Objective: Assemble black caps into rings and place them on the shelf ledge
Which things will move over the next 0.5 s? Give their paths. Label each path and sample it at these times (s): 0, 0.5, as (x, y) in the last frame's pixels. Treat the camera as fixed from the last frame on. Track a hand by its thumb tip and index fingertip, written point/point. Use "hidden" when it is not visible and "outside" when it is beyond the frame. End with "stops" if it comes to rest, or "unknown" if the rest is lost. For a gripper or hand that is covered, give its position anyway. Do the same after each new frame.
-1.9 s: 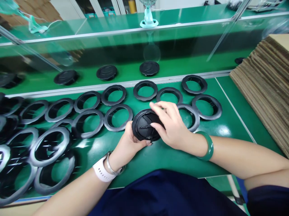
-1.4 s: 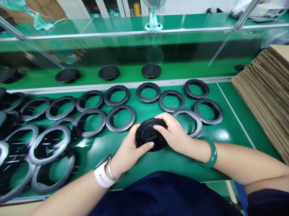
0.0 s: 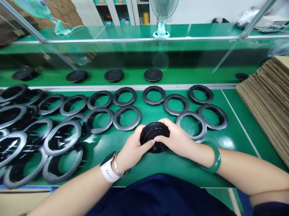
black plastic ring: (155, 137) (165, 124)
round black cap: (155, 137) (166, 124)
left hand: (154, 140)/(151, 131) (143, 132)/(141, 121)
right hand: (156, 137)/(156, 126) (166, 119)/(168, 113)

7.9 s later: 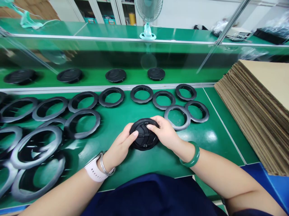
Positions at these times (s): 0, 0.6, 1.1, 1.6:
black plastic ring: (144, 134) (143, 134) (144, 134) (161, 89)
round black cap: (144, 134) (143, 134) (144, 134) (161, 89)
left hand: (137, 131)/(141, 125) (142, 133)/(140, 128) (143, 133)/(141, 128) (133, 125)/(134, 124)
right hand: (148, 126)/(147, 122) (143, 136)/(145, 123) (144, 134)/(146, 123) (166, 84)/(165, 83)

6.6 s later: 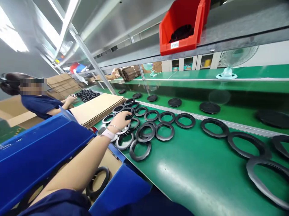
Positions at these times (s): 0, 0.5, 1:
black plastic ring: (126, 114) (124, 123) (142, 120)
left hand: (134, 120)/(134, 116) (130, 119)/(129, 117) (148, 113)/(143, 112)

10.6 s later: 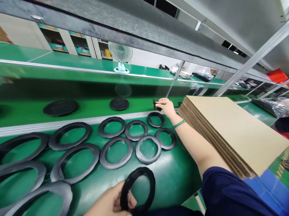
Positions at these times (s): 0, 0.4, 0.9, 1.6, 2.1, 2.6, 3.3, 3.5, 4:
black plastic ring: (138, 191) (130, 186) (125, 179) stops
round black cap: (155, 105) (128, 177) stops
left hand: outside/(130, 201) (131, 206)/(126, 180) (128, 198)/(121, 174) (129, 196)/(122, 174) (129, 196)/(121, 177) (128, 198)/(121, 181) (128, 199)/(121, 181) (129, 199)/(122, 180) (129, 199)/(119, 178)
right hand: (155, 104)/(156, 103) (133, 172)/(132, 169) (130, 180)/(128, 178) (131, 178)/(127, 181) (131, 179)/(128, 182) (131, 179)/(127, 182) (133, 180)/(123, 172) (131, 181)/(123, 173) (135, 167)/(131, 154)

